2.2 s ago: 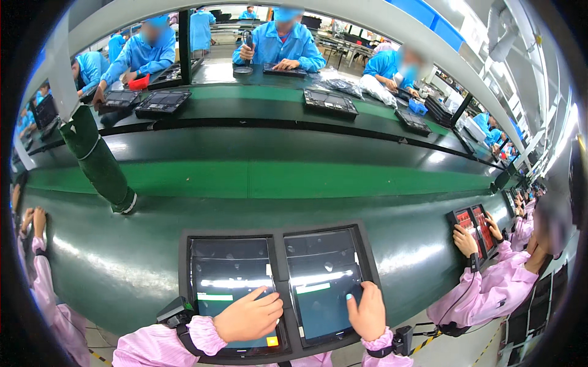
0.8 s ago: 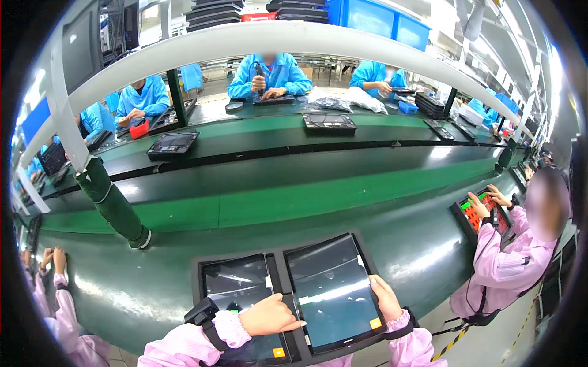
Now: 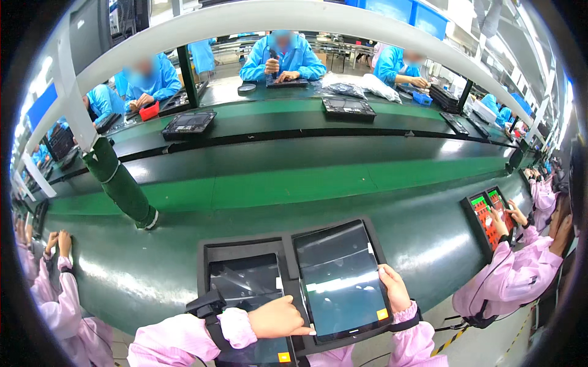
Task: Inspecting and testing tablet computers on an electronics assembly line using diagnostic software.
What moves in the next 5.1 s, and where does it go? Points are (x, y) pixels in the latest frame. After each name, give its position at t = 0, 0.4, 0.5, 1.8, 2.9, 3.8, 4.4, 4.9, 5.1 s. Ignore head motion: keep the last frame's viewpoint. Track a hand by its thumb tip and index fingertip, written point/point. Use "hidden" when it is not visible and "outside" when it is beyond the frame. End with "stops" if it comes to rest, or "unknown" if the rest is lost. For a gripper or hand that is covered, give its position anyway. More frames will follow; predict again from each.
black tablet: (250, 314) (248, 312) (214, 297) stops
black tablet: (341, 281) (348, 300) (347, 300) (327, 299) (308, 299) stops
left hand: (311, 334)/(285, 326) (306, 327)/(285, 325) (291, 314)/(289, 311) (226, 258)/(225, 254) (240, 259)/(242, 252) (241, 257)/(244, 247) (214, 321)/(217, 298) (204, 342)/(183, 306) (209, 352)/(179, 309)
right hand: (380, 270)/(372, 271) (389, 280)/(379, 282) (387, 284)/(378, 287) (325, 254)/(319, 246) (331, 245)/(325, 243) (325, 244)/(322, 244) (359, 288)/(352, 283) (347, 320)/(348, 307) (313, 351)/(319, 326)

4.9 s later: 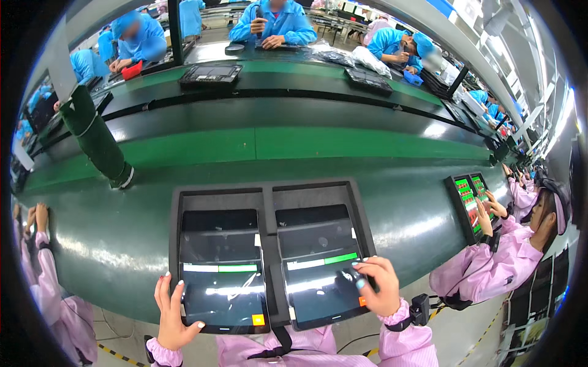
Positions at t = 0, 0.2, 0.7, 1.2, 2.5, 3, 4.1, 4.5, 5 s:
left hand: (206, 324)/(178, 285) (211, 334)/(173, 289) (209, 330)/(169, 283) (208, 328)/(165, 282) (233, 324)/(207, 295) (228, 324)/(206, 296) (241, 327)/(216, 303) (242, 334)/(215, 308) (242, 336)/(216, 308)
right hand: (355, 287)/(357, 273) (322, 321)/(329, 294) (305, 328)/(312, 301) (303, 324)/(310, 298) (369, 301)/(358, 309) (356, 298)/(355, 297) (332, 316)/(344, 283) (344, 313)/(354, 278) (347, 311)/(357, 274)

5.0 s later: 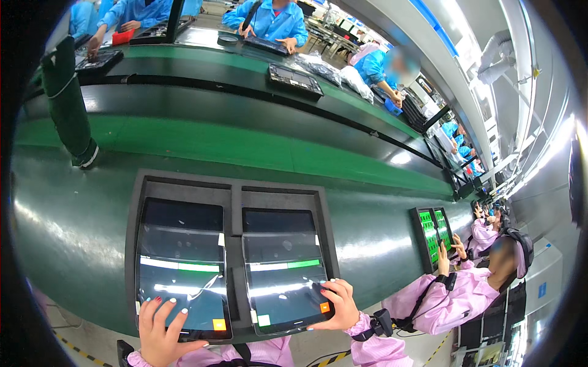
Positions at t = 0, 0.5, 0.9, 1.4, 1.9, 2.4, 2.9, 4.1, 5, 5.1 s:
left hand: (203, 344)/(178, 314) (173, 344)/(131, 306) (172, 340)/(129, 295) (169, 342)/(142, 319) (131, 279)/(118, 245) (132, 285)/(116, 237) (118, 283)/(106, 245) (109, 278)/(101, 249) (89, 275)/(82, 251) (89, 275)/(82, 251)
right hand: (308, 325)/(321, 291) (301, 328)/(316, 297) (270, 336)/(275, 310) (274, 347)/(270, 323) (336, 271)/(341, 250) (338, 270)/(339, 251) (338, 296)/(342, 286) (342, 299)/(340, 293) (338, 283)/(343, 277) (338, 283)/(343, 275)

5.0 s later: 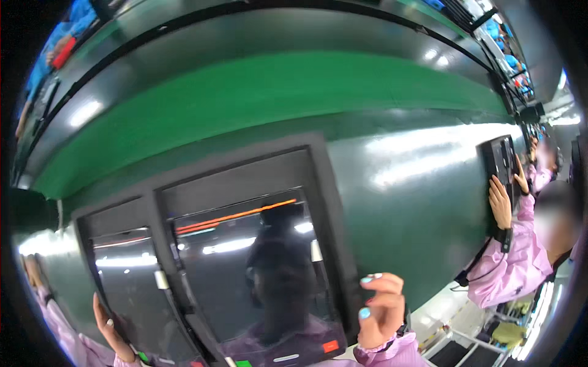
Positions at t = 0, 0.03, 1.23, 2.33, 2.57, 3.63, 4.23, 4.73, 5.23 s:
black foam two-slot tray: (175, 275) (175, 275) (175, 275) (175, 275) (175, 275) (175, 275) (175, 275) (175, 275) (133, 326)
black tablet: (140, 298) (140, 298) (140, 298) (140, 298) (140, 298) (140, 298) (140, 298) (140, 298) (105, 340)
black tablet: (257, 280) (257, 280) (257, 280) (257, 280) (257, 280) (257, 280) (257, 280) (257, 280) (181, 324)
left hand: (104, 323)/(95, 295) (103, 324)/(94, 296) (146, 329)/(112, 288) (147, 329)/(116, 289) (153, 333)/(117, 287) (144, 254)/(133, 229) (177, 213)/(170, 209) (135, 281)/(112, 255) (128, 362)/(107, 356)
right hand: (361, 311)/(370, 303) (361, 308)/(370, 299) (336, 338)/(330, 336) (317, 341)/(307, 341) (327, 338)/(318, 339) (341, 213)/(326, 190) (305, 178)/(302, 169) (366, 190)/(369, 180) (243, 301)/(260, 282)

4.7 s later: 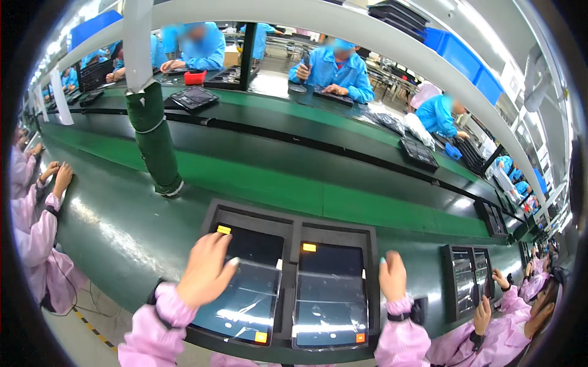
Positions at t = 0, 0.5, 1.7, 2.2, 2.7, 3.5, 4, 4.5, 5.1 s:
black foam two-slot tray: (288, 284) (207, 286) (93, 243) (140, 233) stops
black tablet: (241, 284) (161, 280) (73, 231) (83, 223) (83, 223) hidden hidden hidden hidden
black tablet: (331, 295) (251, 302) (103, 249) (57, 200) stops
black foam two-slot tray: (470, 280) (470, 280) (416, 282) (328, 297) (319, 302) stops
black tablet: (462, 283) (462, 283) (393, 285) (279, 293) stops
black tablet: (481, 277) (481, 277) (439, 282) (365, 300) stops
left hand: (230, 262)/(225, 239) (141, 316)/(118, 296) (142, 295)/(139, 300) (236, 321)/(230, 295) (237, 320)/(233, 292) (238, 315)/(239, 289) (249, 317)/(256, 292) (303, 327)/(308, 318) (317, 324)/(309, 320)
right hand: (381, 263)/(383, 259) (296, 308)/(307, 304) (353, 311)/(366, 299) (295, 364)/(294, 334) (342, 332)/(346, 314) (363, 326)/(366, 312) (382, 322)/(393, 310) (372, 320)/(390, 307) (398, 310)/(393, 308)

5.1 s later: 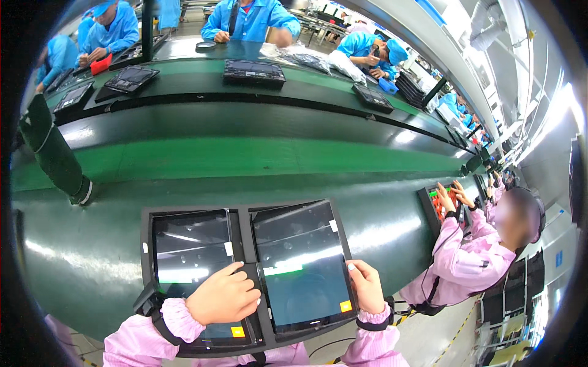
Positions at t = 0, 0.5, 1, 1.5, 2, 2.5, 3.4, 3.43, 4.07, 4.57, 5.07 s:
black tablet: (198, 278) (193, 280) (198, 293) (202, 294) (192, 299) stops
black tablet: (301, 269) (298, 269) (302, 266) (304, 265) (304, 264) (311, 277) (289, 287) (285, 286) (274, 284) stops
left hand: (255, 302)/(244, 301) (259, 303)/(229, 299) (271, 319)/(237, 311) (271, 315)/(241, 310) (177, 233)/(179, 223) (180, 234)/(181, 231) (162, 244)/(162, 239) (156, 244)/(156, 239) (149, 241)/(150, 234) (184, 241)/(185, 231) (185, 243)/(188, 233)
right hand: (349, 268)/(342, 265) (340, 267)/(335, 270) (342, 261)/(336, 266) (342, 266)/(337, 258) (349, 259)/(339, 253) (353, 271)/(342, 268) (266, 230)/(250, 222) (262, 230)/(245, 221) (252, 224)/(233, 216) (283, 218)/(270, 213) unknown

